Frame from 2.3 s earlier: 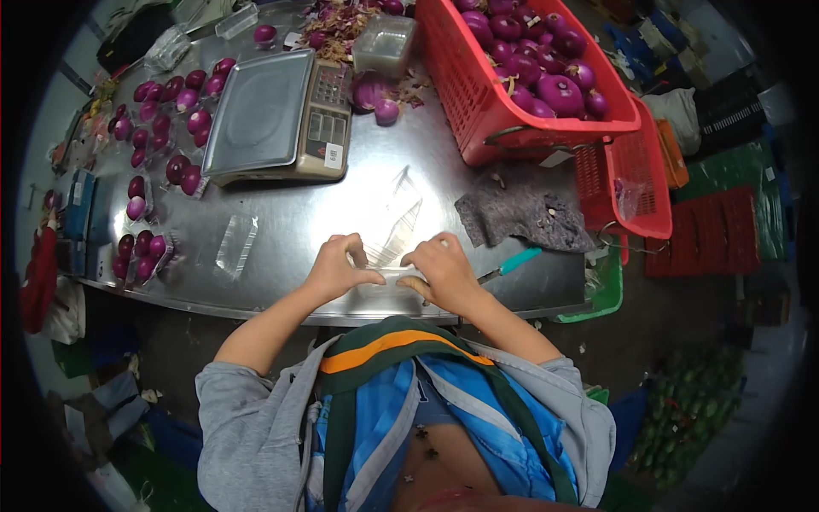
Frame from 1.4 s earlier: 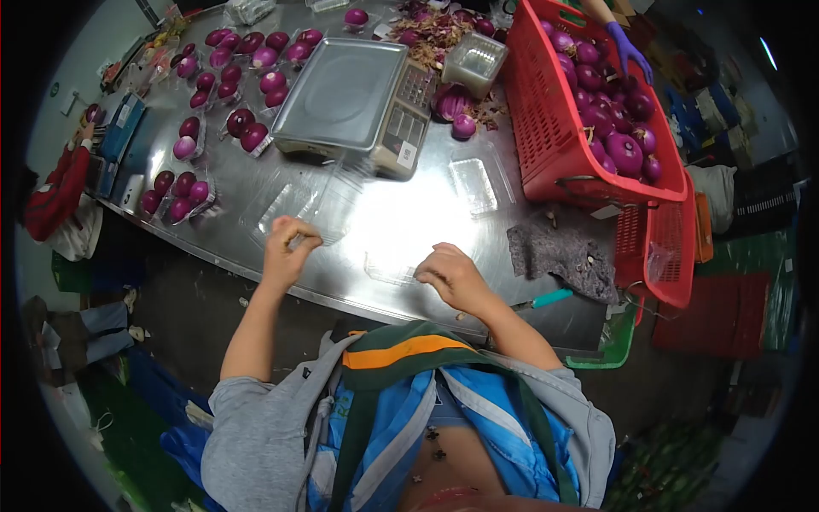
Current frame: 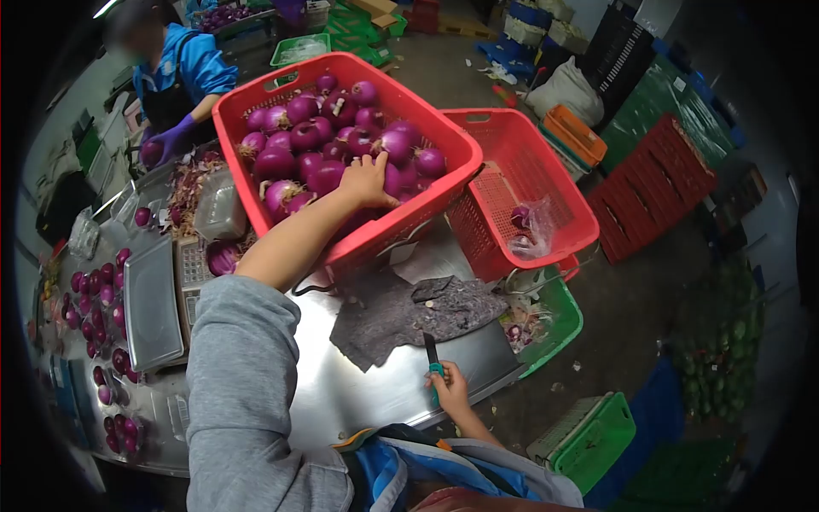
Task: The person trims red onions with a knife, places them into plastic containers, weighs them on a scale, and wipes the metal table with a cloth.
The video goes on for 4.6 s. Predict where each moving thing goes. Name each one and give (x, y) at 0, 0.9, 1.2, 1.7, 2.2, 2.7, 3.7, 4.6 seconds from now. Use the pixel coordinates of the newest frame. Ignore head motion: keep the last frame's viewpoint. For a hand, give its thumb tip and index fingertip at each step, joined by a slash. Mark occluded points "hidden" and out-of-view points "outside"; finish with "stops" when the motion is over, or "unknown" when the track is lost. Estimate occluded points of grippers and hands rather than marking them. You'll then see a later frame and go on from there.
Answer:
knife with teal handle: (434, 365) (445, 366) (458, 370) (393, 381) (278, 406) (289, 418) (475, 349) (343, 402)
clear plastic tray: (178, 416) (178, 416) (178, 416) (178, 416) (178, 416) (137, 406) stops
large red onion: (384, 179) (387, 176) (379, 166) (211, 376) (162, 419) (134, 406) stops
dark red onion: hidden hidden hidden hidden hidden hidden (335, 148) (153, 322)
left hand: (391, 206)/(381, 153) (390, 206)/(386, 155) (392, 173)/(373, 136) (199, 396)/(193, 358) (178, 424)/(155, 413) (146, 424)/(123, 404) (347, 164)/(328, 126) (167, 334)/(139, 313)
right hand: (432, 375)/(433, 366) (441, 374)/(441, 365) (454, 378)/(454, 370) (397, 384)/(395, 373) (297, 411)/(296, 399) (304, 426)/(304, 414) (462, 357)/(462, 349) (348, 410)/(348, 402)

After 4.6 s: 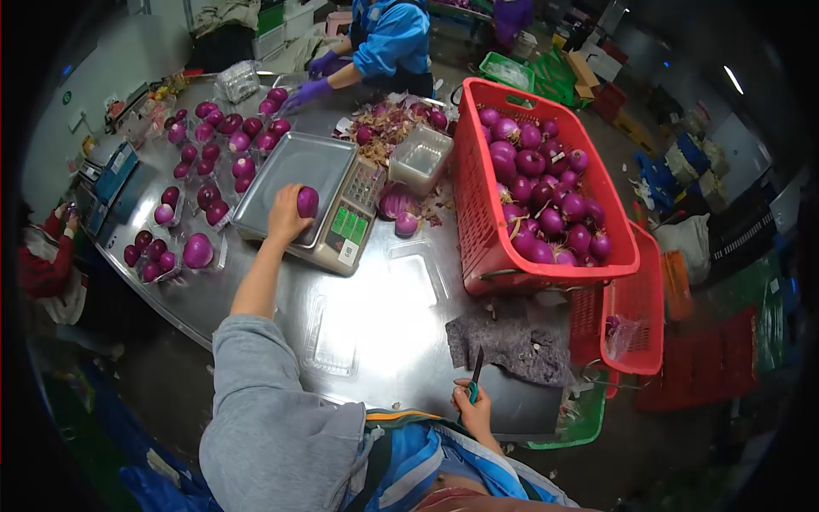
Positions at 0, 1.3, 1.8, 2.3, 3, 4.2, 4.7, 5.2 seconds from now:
knife with teal handle: (475, 380) (452, 370) (417, 371) (468, 374) (544, 379) (611, 347) (522, 414) (524, 423)
dark red onion: (305, 202) (231, 285) (235, 327) stops
round red onion: hidden hidden hidden hidden (590, 206) (579, 346) (496, 392) (495, 399)
left hand: (310, 221)/(300, 185) (239, 300)/(225, 269) (239, 338)/(240, 317) (340, 247)/(354, 222) (586, 218)/(599, 201) (574, 373)/(569, 318) (493, 420)/(507, 367) (488, 427)/(502, 370)
right hand: (456, 389)/(456, 383) (438, 378)/(438, 372) (406, 381)/(406, 374) (449, 381)/(448, 374) (524, 385)/(524, 381) (590, 373)/(576, 335) (505, 414)/(513, 396) (496, 432)/(528, 400)

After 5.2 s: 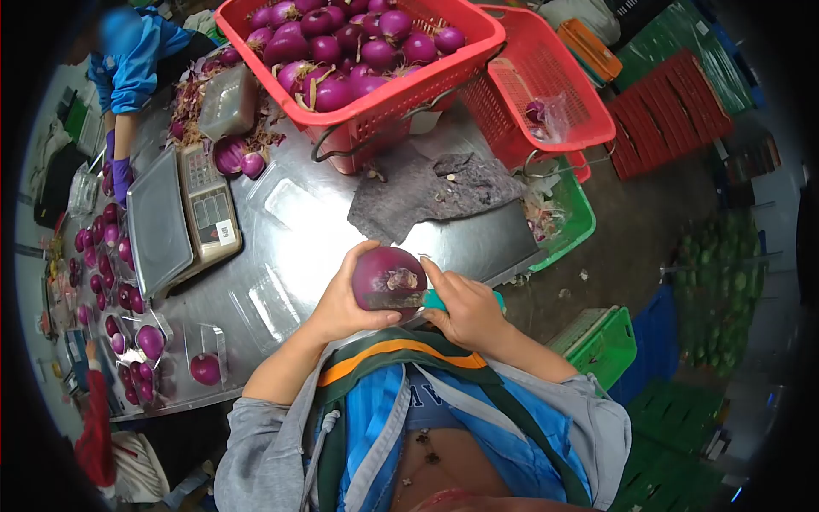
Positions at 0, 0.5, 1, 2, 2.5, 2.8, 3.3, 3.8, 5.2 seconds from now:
knife with teal handle: (426, 300) (473, 282) (448, 272) (429, 231) stops
clear plastic tray: (206, 355) (206, 355) (206, 355) (206, 355) (206, 355) (197, 364) (168, 363) (165, 367) (98, 360)
dark red onion: (205, 369) (205, 369) (205, 369) (205, 369) (197, 372) (195, 377) (162, 376) (159, 379) (97, 371)
round red onion: (388, 283) (385, 279) (394, 274) (344, 283) (185, 346) (189, 350) (167, 351) (162, 356) (95, 352)
left hand: (399, 320)/(377, 244) (393, 321)/(370, 239) (409, 314)/(376, 237) (340, 303)/(323, 262) (208, 370)/(186, 371) (211, 373)/(183, 375) (179, 363)/(169, 348) (184, 372)/(163, 358) (106, 357)/(90, 352)
right hand: (419, 318)/(428, 260) (467, 291)/(479, 248) (420, 271)/(426, 250) (367, 325)/(363, 248) (190, 364)/(179, 323) (193, 358)/(180, 330) (151, 488)/(144, 484) (128, 383)/(117, 358) (124, 364)/(123, 359)

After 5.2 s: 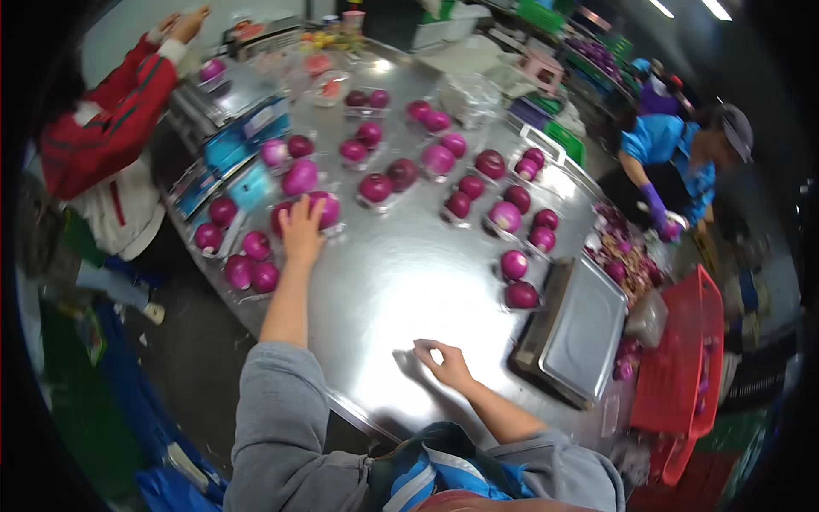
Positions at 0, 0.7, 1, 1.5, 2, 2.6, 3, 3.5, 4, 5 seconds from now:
knife with teal handle: (616, 476) (616, 476) (616, 476) (616, 476) (618, 490) (619, 494) (631, 487) (645, 479) (638, 488) (654, 487)
clear plastic tray: (611, 415) (611, 415) (611, 415) (585, 464) (557, 448) (564, 448) stops
red onion with long dry stem: hidden hidden hidden hidden hidden hidden (702, 433) (725, 456) (636, 492) (654, 500)
left hand: (323, 237)/(320, 200) (595, 434)/(609, 429) (613, 450)/(634, 441) (587, 481)/(586, 478) (557, 480)/(568, 475) (701, 421)/(712, 409) (679, 427)/(689, 410) (709, 434)/(713, 418) (625, 492)/(622, 477) (647, 500)/(642, 486)
right hand: (418, 353)/(415, 340) (596, 499)/(591, 499) (613, 479)/(618, 475) (621, 484)/(624, 481) (613, 507)/(614, 505) (624, 496)/(616, 492) (632, 488)/(632, 486) (643, 484)/(642, 480) (641, 497)/(642, 489) (657, 490)/(661, 480)

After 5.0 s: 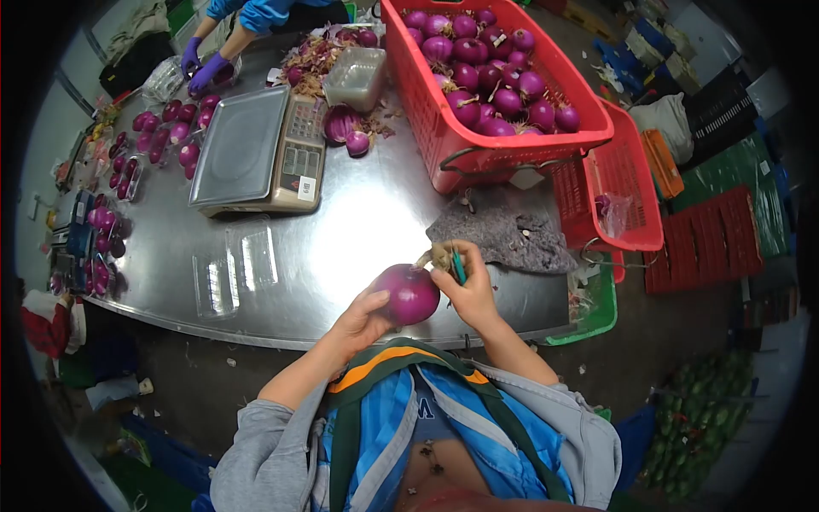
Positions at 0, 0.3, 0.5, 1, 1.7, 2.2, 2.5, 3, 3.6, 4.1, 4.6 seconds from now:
knife with teal handle: (457, 265) (428, 302) (427, 298) (463, 284) (433, 307) (468, 276) (468, 294) (467, 284) (528, 270) (472, 254) (523, 239)
red onion with long dry stem: (407, 294) (398, 291) (400, 293) (409, 288) (401, 291) (381, 292) (206, 272) (214, 287) stops
red onion with root tuft: hidden hidden hidden hidden hidden hidden hidden (468, 97) (473, 106) (443, 226) (386, 272)
left hand: (391, 296)/(404, 270) (396, 300)/(388, 261) (402, 310)/(389, 261) (410, 323)/(400, 253) (407, 316)/(396, 255) (384, 321)/(372, 253) (217, 269)/(189, 266) (282, 166)/(265, 139) (457, 112)/(490, 95) (447, 241)/(442, 213) (384, 294)/(393, 247)
right hand: (435, 269)/(444, 246) (434, 320)/(443, 275) (436, 310)/(446, 270) (432, 302)/(436, 266) (434, 323)/(446, 275) (465, 287)/(476, 259) (459, 300)/(461, 286) (457, 291)/(463, 275) (518, 274)/(524, 264) (471, 268)/(490, 224) (481, 274)/(491, 247)

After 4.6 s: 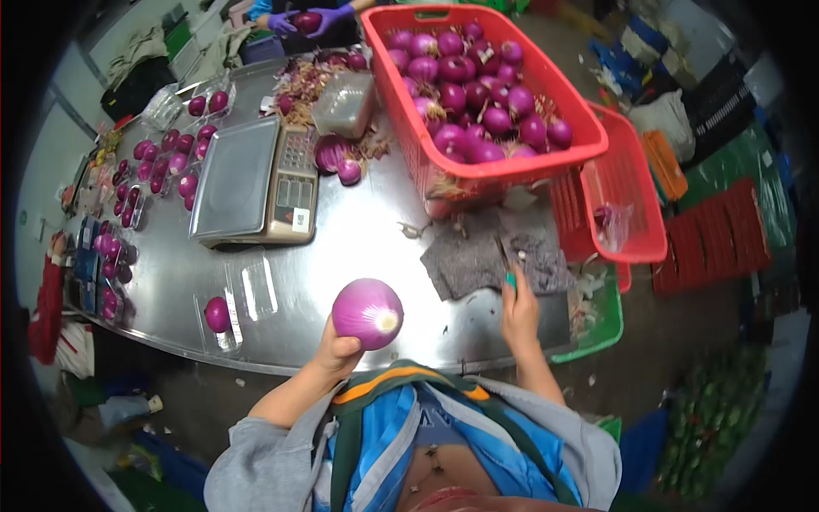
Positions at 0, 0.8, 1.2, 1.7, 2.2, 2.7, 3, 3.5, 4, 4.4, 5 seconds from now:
knife with teal handle: (508, 271) (392, 322) (394, 313) (398, 318) (397, 317) (397, 316) (395, 316) (393, 316) (395, 347) (436, 328) (440, 322)
red onion with root tuft: (367, 314) (367, 338) (371, 342) (376, 346) (376, 344) (377, 342) (376, 342) (376, 340) (363, 328) (384, 343) (365, 329)
left hand: (362, 338)/(374, 287) (382, 369)/(359, 313) (385, 370)/(359, 317) (389, 373)/(366, 321) unknown
right hand: (466, 308)/(477, 280) (377, 346)/(377, 320) (385, 331)/(385, 320) (389, 335)/(387, 326) (392, 335)/(389, 325) (391, 333)/(389, 322) (390, 332)/(388, 322) (388, 332)/(386, 322) (402, 360)/(404, 320) (427, 350)/(435, 313) (419, 325)/(419, 299)

